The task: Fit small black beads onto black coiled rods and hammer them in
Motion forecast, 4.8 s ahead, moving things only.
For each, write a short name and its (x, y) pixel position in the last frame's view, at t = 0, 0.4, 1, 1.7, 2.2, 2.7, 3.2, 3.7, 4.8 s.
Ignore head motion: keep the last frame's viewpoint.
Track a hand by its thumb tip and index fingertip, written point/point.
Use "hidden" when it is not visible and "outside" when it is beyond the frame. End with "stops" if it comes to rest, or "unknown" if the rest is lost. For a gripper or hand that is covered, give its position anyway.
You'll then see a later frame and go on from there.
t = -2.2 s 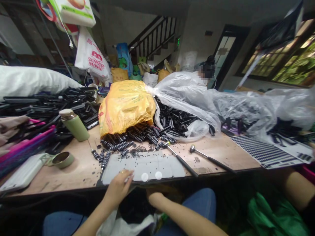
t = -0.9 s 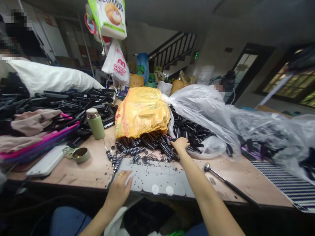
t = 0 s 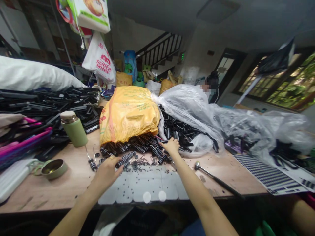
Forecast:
small hammer with yellow-marked neck: (174, 165) (174, 165) (174, 165) (174, 165) (173, 194) (155, 202) (182, 175) (190, 182) (190, 182)
black coiled rod: (125, 159) (136, 169) (143, 187) (157, 185) (156, 183) (158, 182) hidden hidden hidden
black coiled rod: hidden hidden hidden hidden hidden hidden hidden (136, 153) (148, 181)
black plastic strip: hidden (166, 141) (146, 184) (160, 183) hidden hidden hidden hidden hidden
black plastic strip: hidden hidden hidden hidden hidden hidden hidden (177, 137) (159, 184)
left hand: (122, 165)/(123, 162) (139, 168)/(142, 164) (146, 170)/(149, 171) (155, 188)/(160, 178) (150, 187)/(157, 180) (159, 195)/(160, 182) (133, 154)/(132, 154) (140, 152)/(140, 153) (153, 167)/(156, 166)
right hand: (161, 143)/(172, 140) (160, 145)/(170, 137) (143, 211)/(147, 168) (158, 193)/(164, 171) (185, 202)/(183, 212) (165, 211)/(164, 220) (186, 174)/(187, 175) (175, 146)/(176, 144) (155, 210)/(159, 165)

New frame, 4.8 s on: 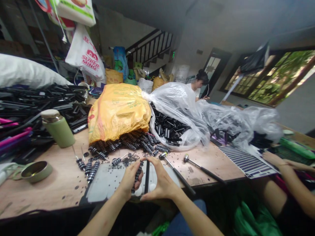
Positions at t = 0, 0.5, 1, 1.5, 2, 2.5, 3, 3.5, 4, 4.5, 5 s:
small hammer with yellow-marked neck: (178, 174) (178, 174) (178, 174) (173, 170) (167, 176) (137, 197) (171, 165) (177, 171) stops
black coiled rod: (137, 176) (142, 181) (150, 174) (147, 175) (146, 173) (148, 176) hidden hidden hidden hidden hidden
black coiled rod: hidden hidden hidden hidden hidden hidden hidden hidden (128, 155) (136, 162) (136, 174)
black plastic strip: hidden hidden hidden hidden hidden hidden hidden hidden hidden (146, 161) (146, 176)
left hand: (142, 161)/(145, 161) (146, 165)/(147, 168) (150, 174)/(153, 169) (141, 179)/(147, 173) (142, 181)/(147, 172) (153, 189)/(150, 173) (117, 155)/(118, 148) unknown
right hand: (143, 201)/(147, 159) (138, 204)/(147, 162) (143, 191)/(151, 166) (177, 174)/(178, 179) (173, 184)/(171, 194) (151, 200)/(151, 208) (177, 171)/(178, 177) (166, 135)/(166, 135) (170, 137)/(172, 136) (146, 164)/(147, 162) (142, 195)/(149, 157)

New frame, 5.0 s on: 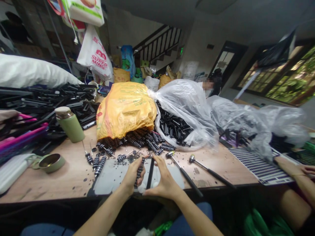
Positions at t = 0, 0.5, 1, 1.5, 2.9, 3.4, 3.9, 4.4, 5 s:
black coiled rod: (140, 171) (143, 179) (148, 179) (156, 175) (145, 195) hidden hidden hidden hidden
black coiled rod: hidden hidden hidden hidden hidden hidden (147, 156) (147, 173) (146, 177)
black plastic strip: (150, 174) (147, 178) (151, 178) (158, 174) hidden hidden hidden hidden hidden
black plastic strip: hidden hidden hidden hidden hidden hidden (153, 158) (156, 172) (164, 175)
left hand: (143, 158)/(147, 158) (148, 163)/(150, 164) (151, 165)/(155, 169) (150, 179)/(158, 171) (142, 164)/(146, 161) (138, 145)/(141, 144) (154, 153)/(152, 156) (156, 164)/(155, 161) (151, 164)/(153, 162)
right hand: (145, 193)/(154, 155) (140, 203)/(149, 160) (143, 198)/(153, 162) (176, 172)/(179, 167) (184, 174)/(185, 180) (176, 138)/(175, 138) (157, 164)/(156, 163) (150, 186)/(158, 158) (157, 190)/(166, 162)

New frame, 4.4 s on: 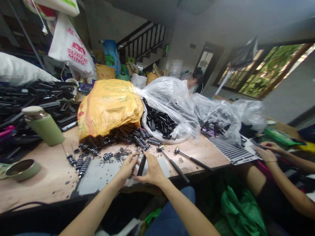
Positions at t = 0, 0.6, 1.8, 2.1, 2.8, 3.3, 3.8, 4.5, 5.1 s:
small hammer with yellow-marked neck: (173, 164) (173, 164) (173, 164) (173, 164) (157, 175) (140, 180) (165, 158) (171, 165) (171, 165)
black coiled rod: (133, 167) (132, 171) (134, 168) (139, 167) (141, 168) (140, 168) hidden hidden hidden
black coiled rod: hidden hidden hidden hidden hidden hidden hidden (138, 155) (129, 160)
black plastic strip: (142, 165) (149, 167) (136, 166) (140, 166) hidden hidden hidden hidden hidden
black plastic strip: hidden hidden hidden hidden hidden hidden hidden (146, 151) (139, 175)
left hand: (140, 157)/(140, 156) (136, 158)/(138, 157) (137, 157)/(139, 155) (139, 169)/(142, 160) (136, 173)/(142, 166) (140, 178)/(143, 167) (126, 142)/(129, 142) (143, 152)/(141, 155) (131, 162)/(131, 157)
right hand: (136, 179)/(143, 152) (143, 182)/(151, 155) (131, 182)/(137, 153) (136, 179)/(141, 156) (158, 177)/(158, 184) (143, 182)/(144, 189) (166, 153)/(167, 154) (152, 161)/(151, 158) (135, 194)/(143, 161)

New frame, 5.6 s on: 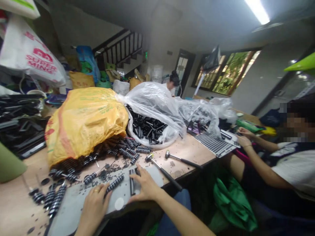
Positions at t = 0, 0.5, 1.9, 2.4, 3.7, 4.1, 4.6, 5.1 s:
small hammer with yellow-marked neck: (164, 172) (164, 172) (164, 172) (164, 172) (141, 189) (132, 195) (163, 171) (163, 171)
black coiled rod: (114, 184) (114, 186) (115, 196) (124, 183) (125, 189) (126, 185) hidden hidden
black plastic strip: (132, 184) (140, 172) (142, 170) (142, 170) (142, 170) (142, 170) (148, 170) (136, 168)
left hand: (110, 189)/(110, 184) (119, 185)/(117, 184) (119, 177)/(122, 174) (127, 183)/(128, 174) (136, 198)/(134, 182) (130, 195)/(134, 182) (85, 158)/(76, 160) unknown
right hand: (130, 204)/(130, 175) (140, 184)/(137, 167) (112, 224)/(117, 172) (117, 211)/(125, 173) (146, 198)/(145, 206) (139, 198)/(140, 206) (152, 171)/(155, 168) (98, 157)/(98, 157)

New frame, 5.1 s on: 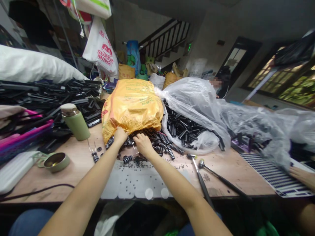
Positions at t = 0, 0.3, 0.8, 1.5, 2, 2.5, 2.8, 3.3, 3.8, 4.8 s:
black coiled rod: hidden hidden (127, 168) (126, 175) (125, 175) (122, 173) (124, 172) (127, 173) (127, 169) hidden
black plastic strip: (171, 167) (164, 164) (152, 157) stops
right hand: (137, 143)/(136, 143) (133, 143)/(132, 145) (138, 164)/(137, 161) (134, 170)/(130, 166) (132, 171)/(132, 165) (133, 165)/(129, 163) (131, 161)/(131, 159) (134, 164)/(134, 165) (139, 155)/(137, 157) (156, 157)/(151, 156)

